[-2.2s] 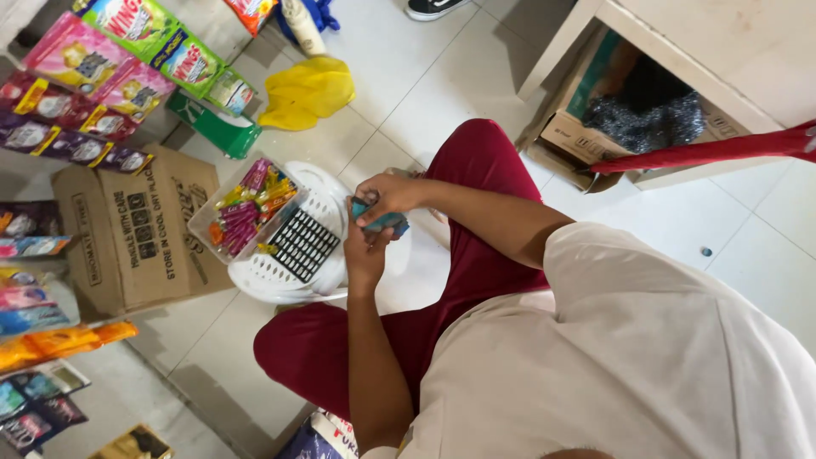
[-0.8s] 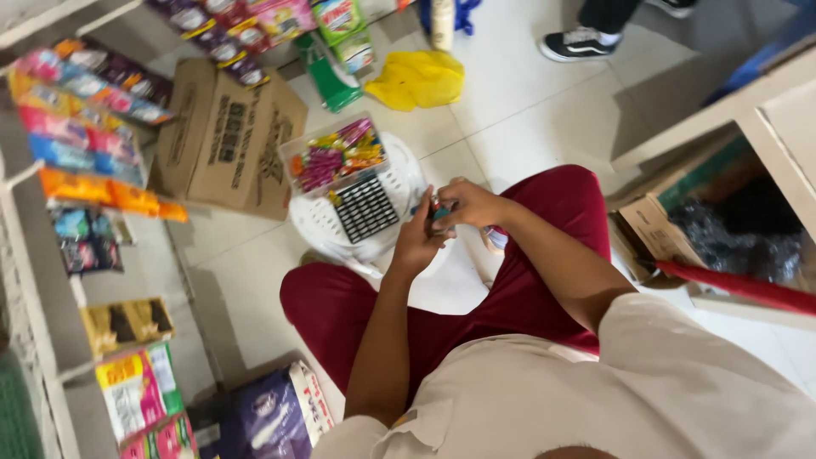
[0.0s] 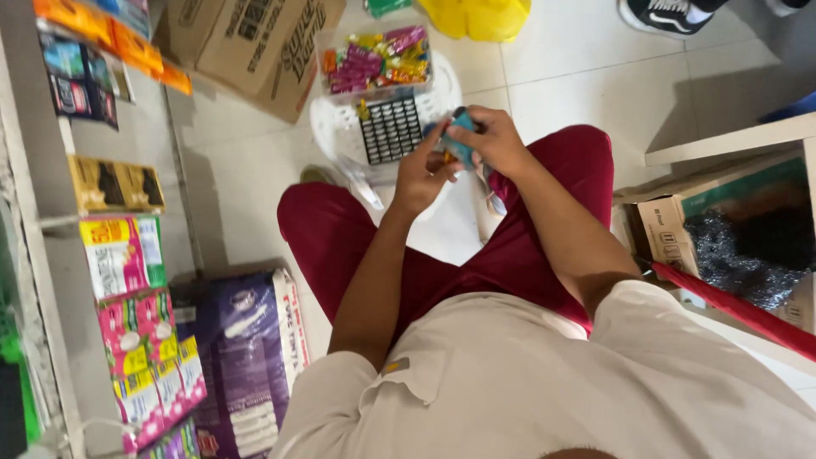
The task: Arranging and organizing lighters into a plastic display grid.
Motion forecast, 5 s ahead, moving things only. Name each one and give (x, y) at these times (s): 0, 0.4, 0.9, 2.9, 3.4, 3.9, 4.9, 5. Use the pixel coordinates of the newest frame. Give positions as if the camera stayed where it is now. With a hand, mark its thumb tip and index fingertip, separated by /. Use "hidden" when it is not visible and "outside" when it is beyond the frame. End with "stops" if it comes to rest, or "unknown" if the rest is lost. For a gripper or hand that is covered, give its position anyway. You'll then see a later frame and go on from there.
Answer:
blue and gray cloth: (460, 138) (425, 170) (425, 163) hidden (417, 172) (418, 169) (429, 172) (435, 167)
orange lighter: (447, 154) (409, 152) (359, 143) hidden hidden hidden (372, 109) (372, 109)
left hand: (462, 168)/(442, 122) (426, 177)/(397, 141) (368, 147)/(366, 139) (384, 160)/(375, 146) (365, 128)/(355, 120) unknown
right hand: (446, 142)/(459, 145) (415, 151)/(423, 158) (407, 128)/(407, 124) unknown

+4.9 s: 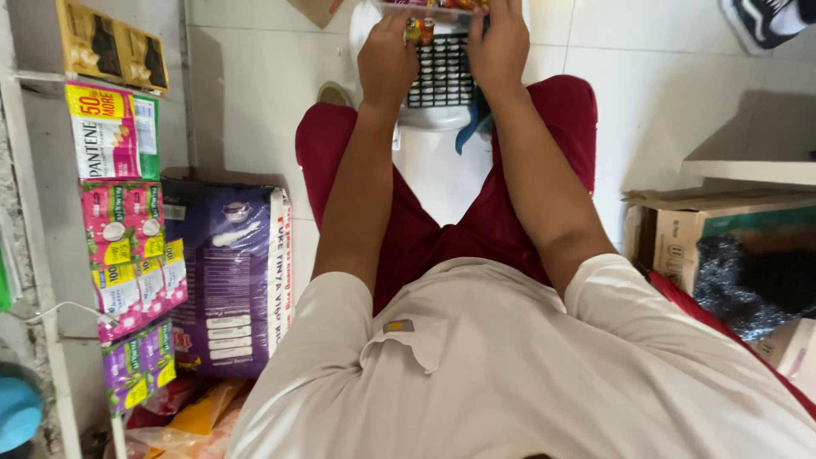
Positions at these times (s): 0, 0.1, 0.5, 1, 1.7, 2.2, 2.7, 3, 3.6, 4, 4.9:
blue and gray cloth: (473, 122) (477, 118) (481, 123) (481, 121) (483, 118) (475, 58) (495, 121) (459, 113) (453, 102) (466, 88) (473, 127)
yellow lighter: hidden hidden hidden hidden outside (439, 11) (478, 76) (420, 51) (410, 50) (419, 39) (431, 55)
left hand: (405, 42)/(409, 11) (404, 41)/(406, 11) (406, 49)/(406, 13) (409, 61)/(408, 12) (411, 68)/(403, 10) (445, 37)/(447, 28) (511, 100)/(492, 93) (462, 67)/(441, 69) (452, 58)/(431, 63) (441, 47)/(439, 59) (472, 73)/(454, 66)
right hand: (476, 18)/(480, 2) (475, 26)/(484, 1) (469, 40)/(481, 6) (470, 34)/(482, 5) (472, 32)/outside (461, 48)/(462, 24) (532, 26)/(533, 18) (476, 53)/(472, 61) (462, 58)/(470, 29) (495, 46)/(516, 27) (475, 69)/(472, 49)

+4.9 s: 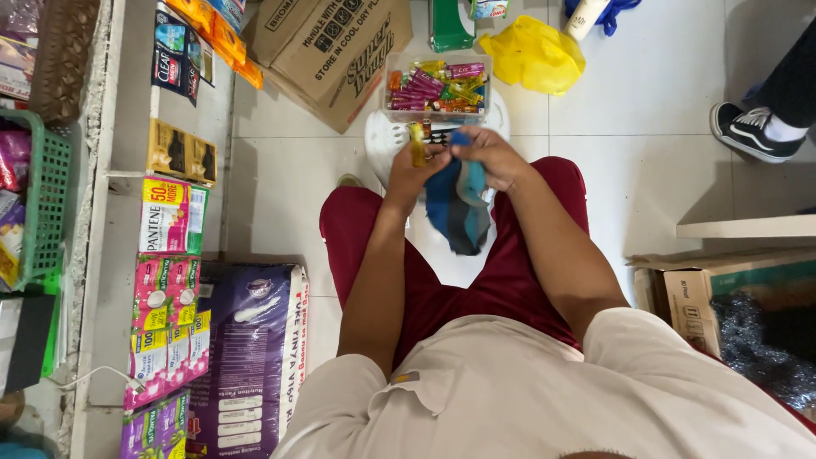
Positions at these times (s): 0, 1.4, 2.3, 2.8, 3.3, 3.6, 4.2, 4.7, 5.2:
blue and gray cloth: (458, 198) (446, 165) (452, 171) stops
yellow lighter: (417, 144) (418, 132) (438, 163) (447, 145) (458, 125) (448, 137) (441, 129) (449, 142) (449, 132)
left hand: (451, 155)/(437, 151) (417, 135)/(426, 148) (437, 149)/(446, 153) (438, 146)/(448, 159) (435, 145)/(442, 161) (426, 136)/(431, 153) (430, 141)/(433, 151) (448, 157)/(451, 162) (445, 152)/(449, 160)
right hand: (455, 153)/(451, 138) (459, 136)/(453, 129) (446, 149)/(447, 139) (451, 139)/(448, 140) (446, 144)/(443, 136) (441, 152)/(442, 133) (449, 137)/(454, 126) stops

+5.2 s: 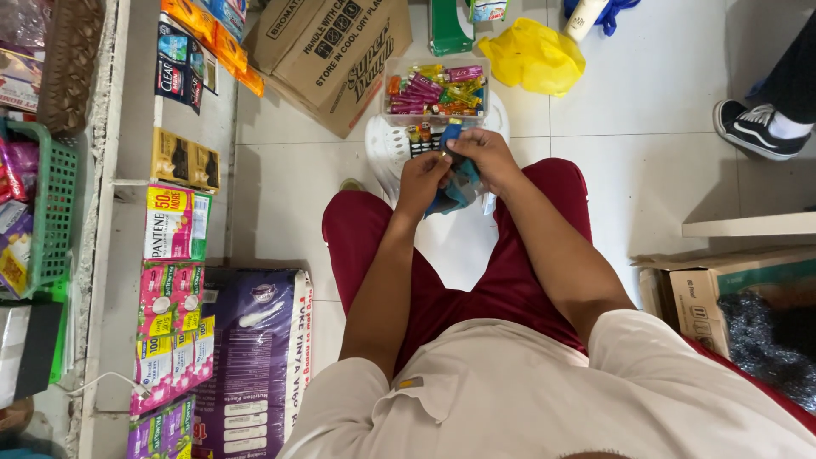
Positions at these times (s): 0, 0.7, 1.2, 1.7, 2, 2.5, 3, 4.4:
blue and gray cloth: (456, 179) (452, 174) (451, 180) (450, 180) (453, 170) (449, 175) (459, 178) (444, 160)
yellow lighter: (450, 138) (432, 130) (437, 132) (438, 129) (436, 129) (432, 129) (423, 145) (426, 133)
left hand: (447, 157)/(451, 165) (435, 149)/(438, 155) (438, 150)/(442, 155) (439, 149)/(444, 156) (438, 148)/(441, 152) (431, 146)/(436, 154) (419, 167)/(432, 171) (427, 154)/(433, 161)
right hand: (451, 146)/(456, 137) (453, 160)/(444, 146) (446, 160)/(445, 146) (447, 150)/(450, 141) (456, 137)/(454, 144) (451, 154)/(448, 145) (483, 166)/(468, 153) (455, 143)/(452, 145)

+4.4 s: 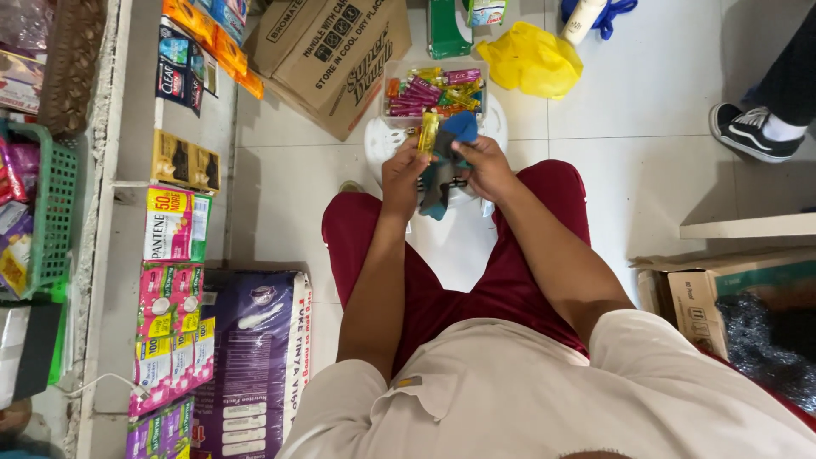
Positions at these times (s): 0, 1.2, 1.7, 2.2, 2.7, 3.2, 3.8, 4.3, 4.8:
blue and gray cloth: (445, 161) (476, 176) (468, 160) (464, 166) (451, 178) (459, 172) stops
yellow lighter: (427, 134) (434, 139) (451, 154) (446, 152) (407, 161) (446, 150) stops
left hand: (428, 155)/(434, 162) (425, 159)/(433, 166) (455, 175)/(448, 185) (428, 155)/(427, 164) (396, 149)/(394, 151) (442, 161)/(446, 149) (446, 170)/(443, 145) stops
right hand: (455, 144)/(452, 146) (471, 154)/(468, 155) (462, 163)/(460, 160) (457, 166)/(453, 160) (451, 172)/(449, 165) (460, 160)/(453, 162) (459, 153)/(458, 159) stops

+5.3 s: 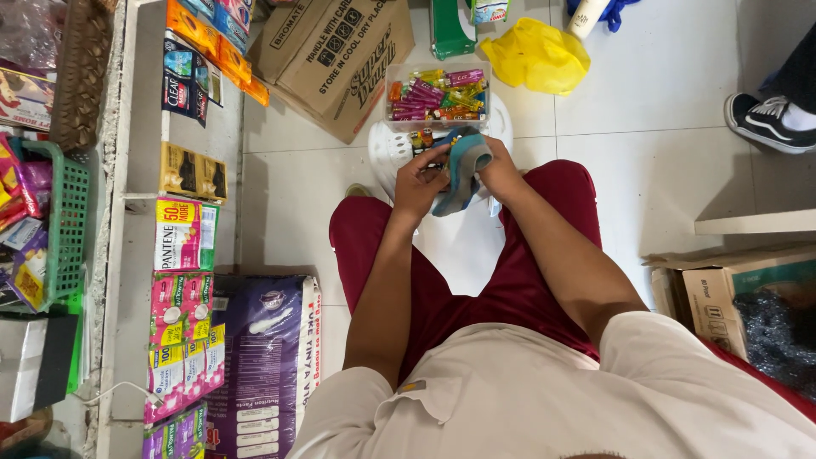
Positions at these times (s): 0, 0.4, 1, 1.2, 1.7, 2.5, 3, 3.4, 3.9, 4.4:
left hand: (448, 175)/(446, 145) (454, 182)/(445, 145) (455, 180)/(444, 147) (455, 181)/(444, 145) (462, 186)/(443, 137) stops
right hand: (461, 149)/(459, 157) (456, 151)/(459, 153) (461, 151)/(461, 155) (453, 156)/(457, 157) (450, 167)/(454, 160) (451, 168)/(452, 157) (451, 170)/(450, 159) (457, 164)/(452, 160) (464, 160)/(450, 158) (461, 157)/(452, 157)

